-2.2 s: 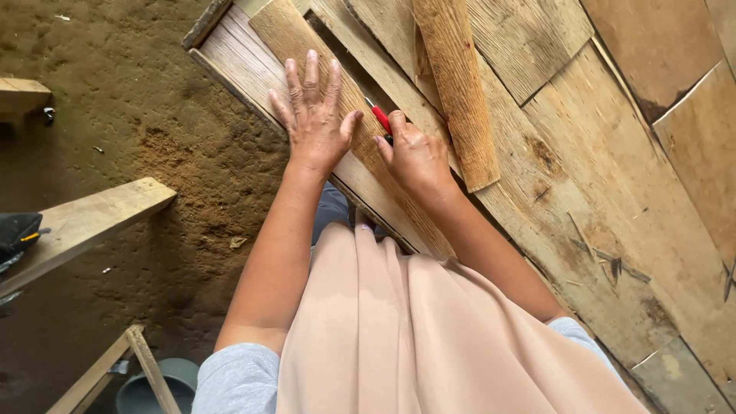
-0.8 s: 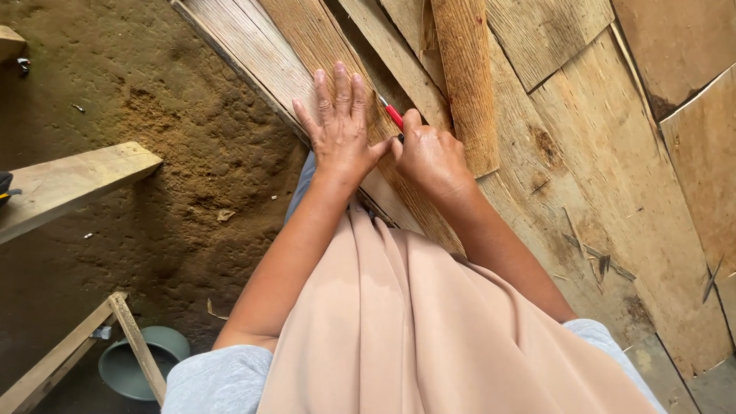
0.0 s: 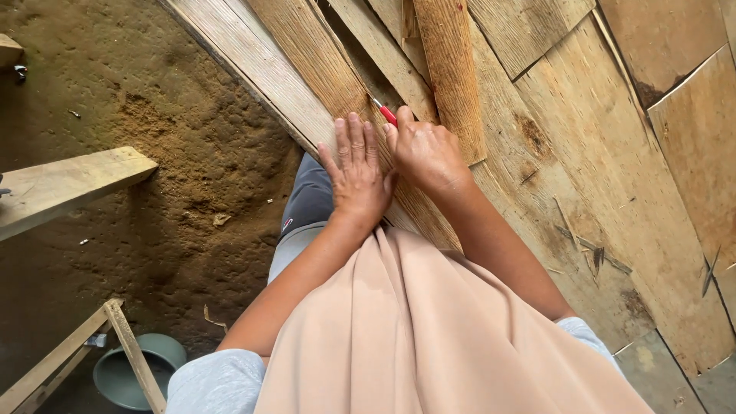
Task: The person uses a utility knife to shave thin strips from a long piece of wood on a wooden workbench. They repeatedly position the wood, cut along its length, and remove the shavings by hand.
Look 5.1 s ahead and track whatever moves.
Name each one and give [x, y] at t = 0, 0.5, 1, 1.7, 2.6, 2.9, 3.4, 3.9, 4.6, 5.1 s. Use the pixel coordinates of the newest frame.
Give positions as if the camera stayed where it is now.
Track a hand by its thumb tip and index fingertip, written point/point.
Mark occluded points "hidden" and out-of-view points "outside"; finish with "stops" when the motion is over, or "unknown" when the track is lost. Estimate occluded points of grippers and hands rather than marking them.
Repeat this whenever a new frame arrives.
red utility knife: [390, 116] [394, 126] [413, 153] [422, 164] [438, 181] [447, 198] [464, 201] [461, 193] [428, 167] [437, 181]
long tan wood veneer strip: [350, 101] [354, 109] [358, 112] [367, 121] [367, 115] [359, 114] [372, 127] [370, 125] [371, 128] [375, 130]
left hand: [397, 175]/[369, 124] [402, 179]/[367, 121] [405, 179]/[368, 122] [416, 177]/[381, 117] [413, 179]/[395, 129] [414, 179]/[395, 129] [404, 199]/[389, 162] [431, 203]/[403, 161] [424, 193]/[405, 157] [427, 202]/[403, 157]
right hand: [386, 126]/[404, 130] [391, 138]/[408, 140] [409, 167]/[422, 166] [419, 175]/[437, 176] [435, 191]/[449, 190] [443, 210]/[458, 210] [446, 226]/[460, 207] [451, 205]/[459, 192] [425, 184]/[434, 168] [436, 198]/[445, 182]

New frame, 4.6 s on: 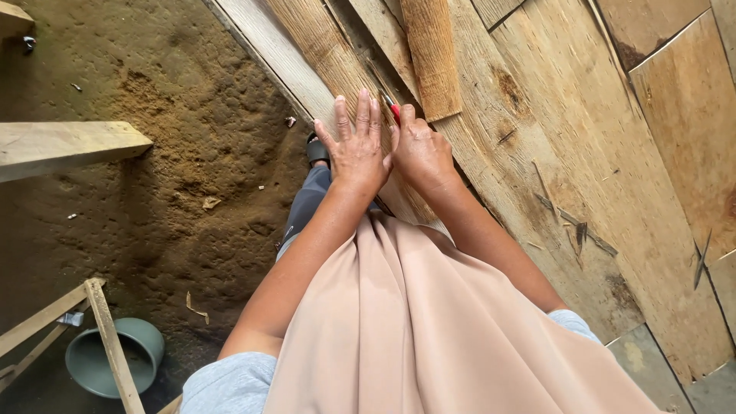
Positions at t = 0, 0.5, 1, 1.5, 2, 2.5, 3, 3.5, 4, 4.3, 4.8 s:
red utility knife: [397, 113] [405, 127] [416, 144] [417, 145] [428, 166] [440, 181] [445, 186] [459, 203] [470, 221] [492, 222] [427, 139]
long tan wood veneer strip: [340, 69] [345, 73] [341, 72] [348, 79] [351, 84] [355, 88] [356, 92] [363, 96] [360, 92] [358, 89] [353, 82]
left hand: [394, 145]/[375, 104] [397, 155]/[373, 104] [401, 156]/[374, 104] [410, 172]/[384, 117] [411, 172]/[397, 122] [416, 172]/[408, 124] [425, 179]/[408, 122] [430, 180]/[410, 120] [430, 181]/[413, 120] [429, 181]/[408, 120] [409, 174]/[387, 113]
right hand: [393, 129]/[404, 115] [404, 145]/[415, 131] [417, 161]/[424, 151] [417, 164]/[426, 154] [427, 183]/[437, 166] [439, 198]/[448, 190] [443, 203]/[452, 193] [456, 220]/[464, 213] [470, 235]/[475, 233] [488, 228]/[493, 229] [421, 150]/[427, 154]

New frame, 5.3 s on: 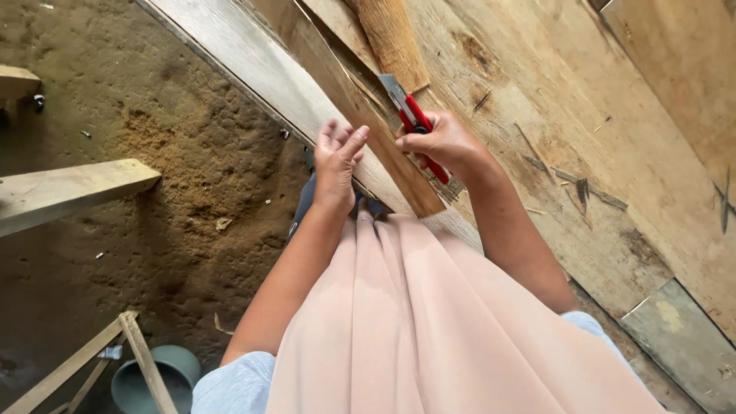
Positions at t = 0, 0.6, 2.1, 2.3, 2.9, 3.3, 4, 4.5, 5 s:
red utility knife: [415, 124] [421, 122] [431, 144] [421, 136] [448, 148] [415, 126] [402, 76] [441, 67] [441, 67]
long tan wood veneer strip: [328, 75] [327, 56] [289, 44] [287, 46] [294, 41] [275, 18] [246, 4] outside outside
thin pale wood shavings: hidden hidden hidden hidden hidden hidden [318, 37] [318, 37] outside
left hand: [368, 127]/[334, 120] [379, 131]/[367, 119] [397, 148]/[364, 97] [400, 154]/[378, 100] [401, 151]/[367, 94] [345, 116]/[324, 72] [276, 55]/[272, 58] [216, 30]/[210, 34] [201, 7]/[196, 13]
right hand: [398, 146]/[403, 141] [396, 142]/[400, 133] [427, 154]/[430, 151] [419, 148]/[426, 142] [448, 157]/[456, 155] [406, 140]/[413, 124] [396, 85]/[405, 65] [363, 88]/[369, 87] [314, 28]/[311, 13]

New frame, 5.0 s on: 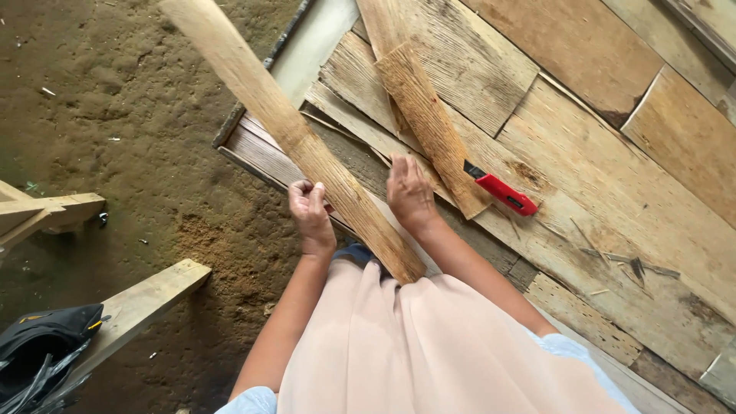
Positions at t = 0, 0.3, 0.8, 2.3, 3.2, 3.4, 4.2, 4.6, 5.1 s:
long tan wood veneer strip: [297, 136] [284, 137] [274, 142] [407, 194] [395, 188] [392, 186] [393, 187] [399, 189] [404, 193]
thin pale wood shavings: [388, 161] [352, 151] [338, 147] [541, 121] stops
left hand: [319, 184]/[313, 186] [306, 186]/[302, 187] [296, 190]/[292, 191] [392, 206]/[379, 202] [332, 137]/[290, 114] [337, 141]/[293, 114] [340, 146]/[297, 116] [358, 166]/[345, 138] [397, 188]/[375, 155]
right hand: [396, 175]/[392, 165] [365, 158]/[361, 148] [354, 150]/[350, 145] [423, 229]/[423, 202] [385, 199]/[380, 178] [372, 190]/[362, 168] [374, 192]/[363, 167] [371, 186]/[363, 164] [449, 245]/[448, 234]

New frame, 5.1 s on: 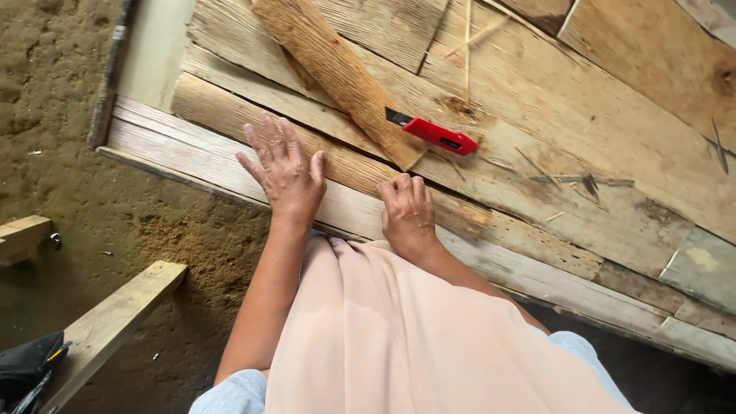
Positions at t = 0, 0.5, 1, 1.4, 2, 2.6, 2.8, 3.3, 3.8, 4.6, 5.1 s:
long tan wood veneer strip: [328, 159] [337, 160] [342, 161] [343, 163] [340, 163] [330, 167] [328, 168] [317, 159] [334, 158] [348, 171] [348, 171]
left hand: [321, 155]/[284, 122] [381, 188]/[339, 140] [381, 189]/[340, 140] [383, 191]/[341, 141] [380, 185]/[339, 142] [273, 140]/[226, 107] [277, 142]/[227, 104] [277, 141]/[232, 101] [364, 178]/[328, 124] [353, 146]/[327, 104] [290, 51]/[257, 26]
right hand: [390, 205]/[385, 194] [424, 211]/[416, 200] [437, 214]/[432, 199] [437, 216]/[432, 199] [390, 155]/[397, 149] [312, 165]/[298, 147] [315, 164]/[301, 148] [321, 174]/[313, 166] [403, 195]/[402, 185] [438, 150]/[446, 124] [459, 124]/[470, 120]

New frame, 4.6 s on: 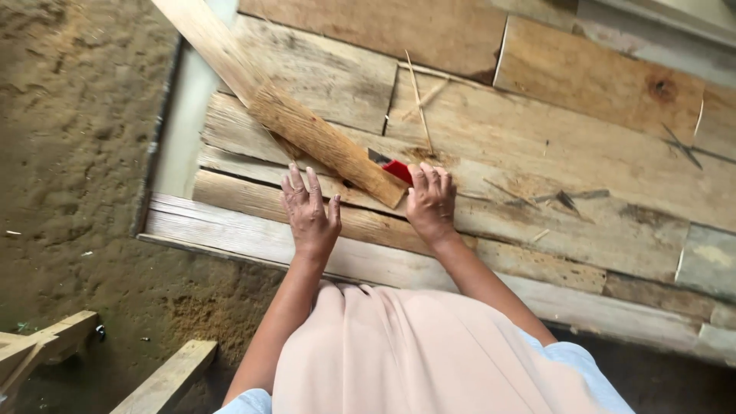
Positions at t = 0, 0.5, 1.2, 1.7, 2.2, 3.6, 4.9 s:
red utility knife: [400, 171] [415, 180] [467, 146] [469, 160] stops
bunch of brown and pale veneer offcuts: [282, 115] [284, 117] [273, 112] [294, 105] [263, 108] [255, 177] [254, 144]
thin pale wood shavings: [419, 106] [419, 106] [419, 106] [418, 96] [448, 71] hidden hidden
left hand: [338, 199]/[310, 169] [279, 135]/[252, 123] [276, 94]/[248, 92] [308, 107]/[296, 105] [274, 116]/[263, 109] [283, 200]/[276, 171] [269, 211]/[273, 207]
right hand: [412, 190]/[411, 168] [423, 166]/[431, 161] [459, 164]/[470, 141] [421, 117]/[427, 121] [453, 88]/[456, 75] [393, 224]/[389, 219] [334, 230]/[338, 219]

